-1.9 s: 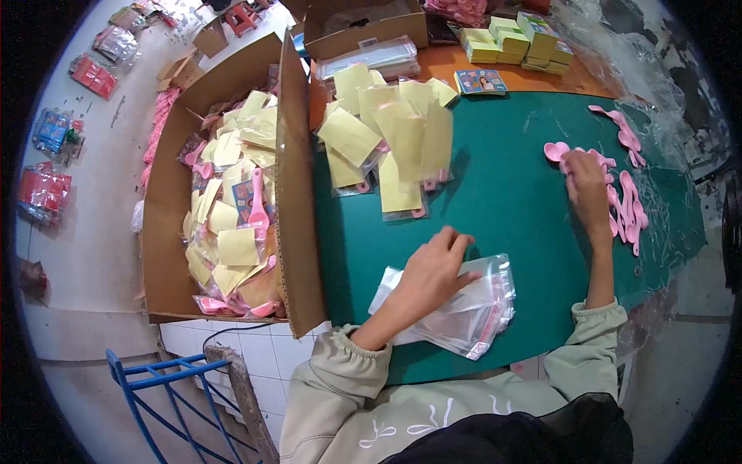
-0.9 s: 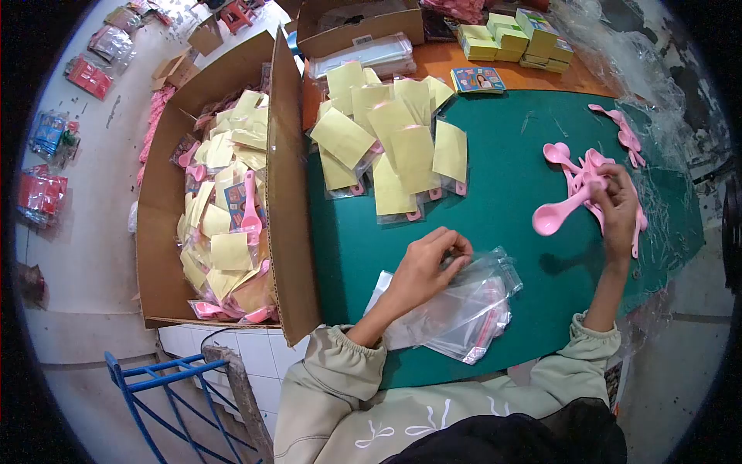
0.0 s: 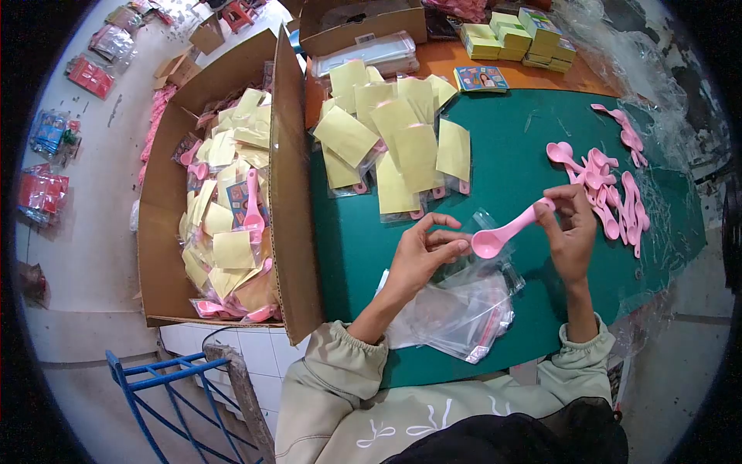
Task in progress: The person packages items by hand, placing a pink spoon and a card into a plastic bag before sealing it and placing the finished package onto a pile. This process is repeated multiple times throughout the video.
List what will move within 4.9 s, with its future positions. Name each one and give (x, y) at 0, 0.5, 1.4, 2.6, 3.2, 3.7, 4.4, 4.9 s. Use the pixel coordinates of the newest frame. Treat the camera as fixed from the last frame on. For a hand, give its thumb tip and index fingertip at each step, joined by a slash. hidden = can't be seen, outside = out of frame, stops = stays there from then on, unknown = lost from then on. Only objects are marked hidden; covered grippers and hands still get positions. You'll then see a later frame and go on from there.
pink plastic spoon: (510, 229) (492, 246) (435, 286) (461, 334) (484, 301) hidden hidden hidden
clear plastic bag: (475, 269) (472, 271) (451, 264) (477, 326) (487, 302) (440, 311) (444, 291) (442, 294)
picture card with yellow back: (481, 79) (481, 79) (479, 74) (495, 312) (492, 300) (436, 303) (439, 280) (437, 282)
left hand: (464, 243)/(457, 227) (469, 252)/(479, 255) (448, 238)/(472, 244) (471, 321)/(475, 266) (441, 317)/(431, 268) (433, 351)/(416, 305) (425, 363)/(417, 315) (428, 364)/(422, 319)
right hand: (536, 207)/(547, 194) (526, 224)/(531, 212) (504, 69)/(508, 70) (509, 312)/(523, 303) (509, 303)/(517, 290) (461, 355)/(452, 328) (458, 316)/(451, 295) (457, 315)/(451, 293)

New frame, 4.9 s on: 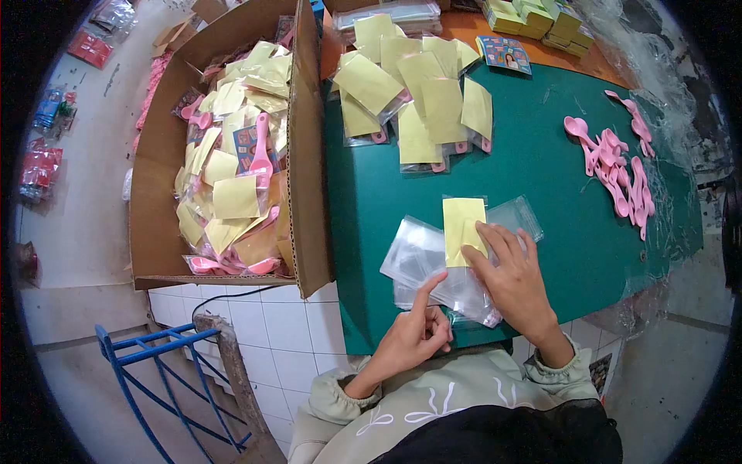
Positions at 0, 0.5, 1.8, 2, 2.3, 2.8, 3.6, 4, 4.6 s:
pink plastic spoon: hidden hidden (487, 271) (484, 284) (484, 289) (482, 294) (436, 112) (425, 124) (425, 124)
clear plastic bag: (466, 248) (465, 248) (467, 258) (466, 267) (464, 260) (463, 261) (409, 82) (400, 97) (400, 97)
picture card with yellow back: (465, 232) (465, 235) (465, 238) (463, 246) (462, 252) (462, 255) (408, 76) (399, 93) (399, 93)
pink plastic spoon: (586, 136) (586, 136) (586, 136) (586, 136) (586, 136) (586, 136) (584, 134) (595, 123) (536, 184)
clear plastic bag: hidden hidden (534, 213) (534, 213) (534, 213) (534, 213) (534, 213) (508, 233) (502, 211)
left hand: (447, 326)/(442, 276) (434, 317)/(433, 279) (456, 295)/(478, 286) (456, 308)/(467, 292) (459, 306)/(456, 298) (455, 295)/(445, 280) (450, 145)/(442, 105) (501, 225)/(507, 205) (486, 196)/(480, 183)
right hand: (480, 272)/(474, 249) (452, 328)/(455, 315) (505, 298)/(512, 271) (491, 300)/(496, 291) (496, 299)/(499, 289) (496, 282)/(499, 277) (582, 144)/(581, 127) (597, 129)/(601, 115) (568, 157)/(565, 151)

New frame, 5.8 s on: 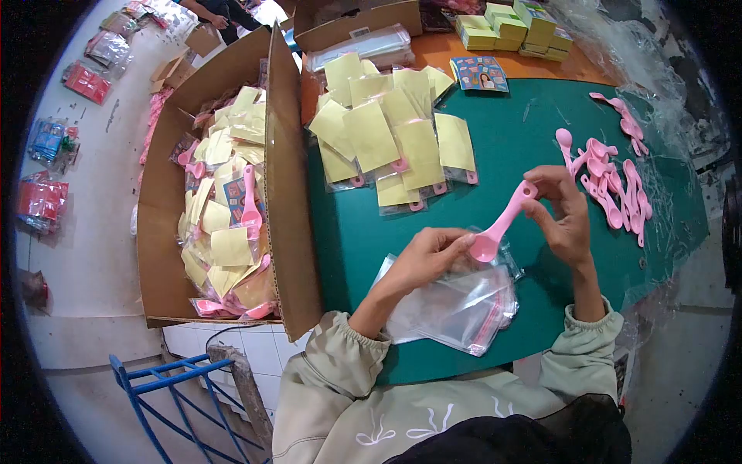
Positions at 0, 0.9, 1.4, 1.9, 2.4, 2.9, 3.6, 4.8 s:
pink plastic spoon: (503, 222) (442, 263) (447, 266) (452, 268) (451, 271) (457, 270) (479, 243) (476, 271)
clear plastic bag: (475, 264) (442, 246) (448, 259) (452, 261) (453, 274) (467, 283) (480, 239) (450, 278)
picture card with yellow back: (480, 74) (481, 75) (472, 97) (468, 98) (518, 162) (524, 229) (487, 214) (455, 235)
left hand: (471, 240)/(476, 245) (439, 208)/(461, 202) (443, 209)/(465, 218) (449, 213)/(473, 220) (451, 222)/(476, 223) (484, 234)/(488, 231) (444, 236)/(435, 193) (442, 278)/(431, 242)
right hand: (524, 203)/(528, 178) (499, 82)/(515, 77) (490, 90)/(507, 77) (474, 113)/(476, 84) (539, 170)/(519, 142) (545, 230)/(529, 211) (509, 227)/(516, 219) (479, 293)/(481, 260)

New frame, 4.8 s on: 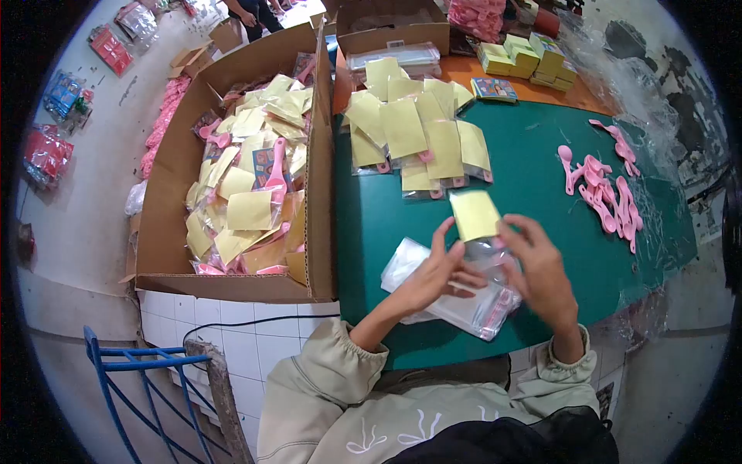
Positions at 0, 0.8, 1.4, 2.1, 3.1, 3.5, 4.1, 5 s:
pink plastic spoon: (496, 241) hidden hidden (486, 273) (489, 330) (486, 337) (488, 340) hidden
clear plastic bag: (480, 234) (475, 247) (474, 245) (475, 253) (476, 303) (473, 304) (475, 307) hidden
picture card with yellow back: (474, 215) (474, 230) (474, 230) (476, 239) (475, 293) (472, 298) (474, 301) hidden
left hand: (464, 249)/(451, 222) (457, 311)/(464, 261) (450, 296)/(454, 253) (463, 286)/(470, 260) (463, 352)/(462, 341) (461, 347)/(456, 340) (462, 344)/(460, 309) (405, 103)/(360, 87)
right hand: (499, 261)/(501, 230) (484, 266)/(483, 237) (468, 310)/(472, 294) (577, 313)/(579, 298) (496, 344)/(502, 335) (494, 331)/(498, 327) (496, 334)/(498, 308) (422, 133)/(452, 90)

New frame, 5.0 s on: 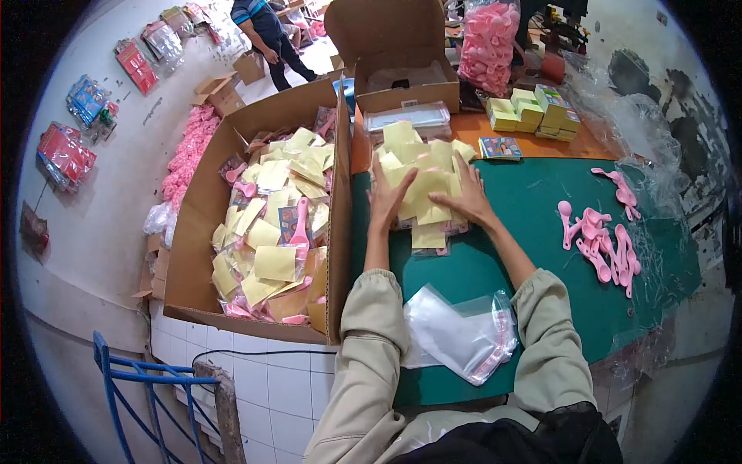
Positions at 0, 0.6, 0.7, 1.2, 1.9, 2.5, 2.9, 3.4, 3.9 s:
pile of yellow-backed spoon packets: (424, 183) (460, 176) (465, 178) (274, 217) (274, 196) stops
yellow-backed spoon packet: hidden hidden hidden (427, 173) (427, 173) (438, 176) (449, 184) (459, 174) (250, 138)
yellow-backed spoon packet: hidden hidden hidden (473, 197) (461, 175) (469, 210) (457, 199) (447, 194) (268, 155)
yellow-backed spoon packet: hidden hidden hidden (463, 233) (456, 217) (437, 217) (431, 215) (438, 206) (269, 171)
left hand: (416, 172)/(376, 153) (471, 169)/(427, 128) (477, 168)/(425, 122) (228, 252)/(210, 193) (333, 211)/(328, 166) (412, 234)/(449, 172) (449, 190)/(445, 178) (472, 182)/(453, 164) (261, 148)/(235, 127)
right hand: (431, 199)/(459, 154) (474, 190)/(473, 161) (483, 193)/(475, 164) (248, 236)/(248, 179) (450, 212)/(441, 178) (472, 236)/(480, 200) (462, 210)/(475, 189) (487, 215)/(482, 198) (606, 174)/(614, 170)

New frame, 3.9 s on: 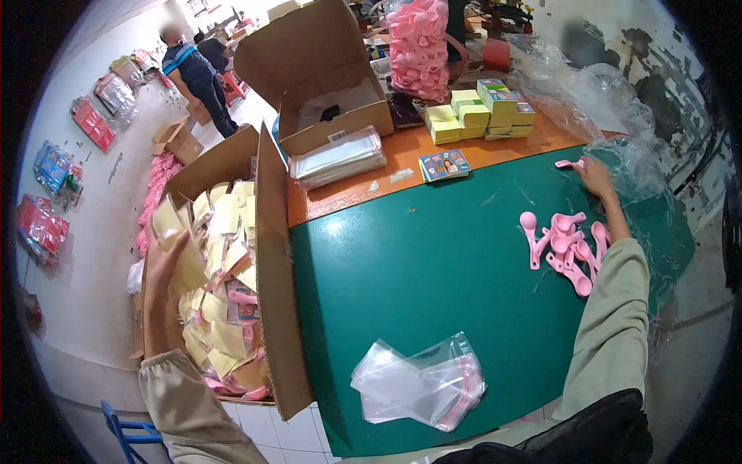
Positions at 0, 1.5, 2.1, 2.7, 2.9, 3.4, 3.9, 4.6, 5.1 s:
pink plastic spoon: (531, 238) (525, 280) (521, 292) (521, 292) (521, 292) (503, 259) (426, 239) (408, 256) (378, 265)
clear plastic bag: (444, 357) (444, 357) (444, 357) (437, 362) (432, 338) (416, 283) (410, 286) (423, 263) (400, 245)
pink plastic spoon: (572, 165) (514, 240) stops
left hand: (183, 234)/(160, 212) (396, 423)/(392, 392) (379, 413)/(374, 385) (441, 366)/(442, 347) (435, 332)/(436, 323) (409, 269)/(406, 253) (407, 266)/(404, 244) (412, 247)/(416, 226) (376, 221)/(395, 232)
right hand: (574, 165)/(582, 158) (525, 291)/(529, 280) (633, 224)/(638, 220) (556, 314)/(552, 306) (640, 217)/(644, 210) (527, 257)/(528, 245) (464, 212)/(468, 208) (431, 227)/(436, 212) (407, 228)/(393, 230)

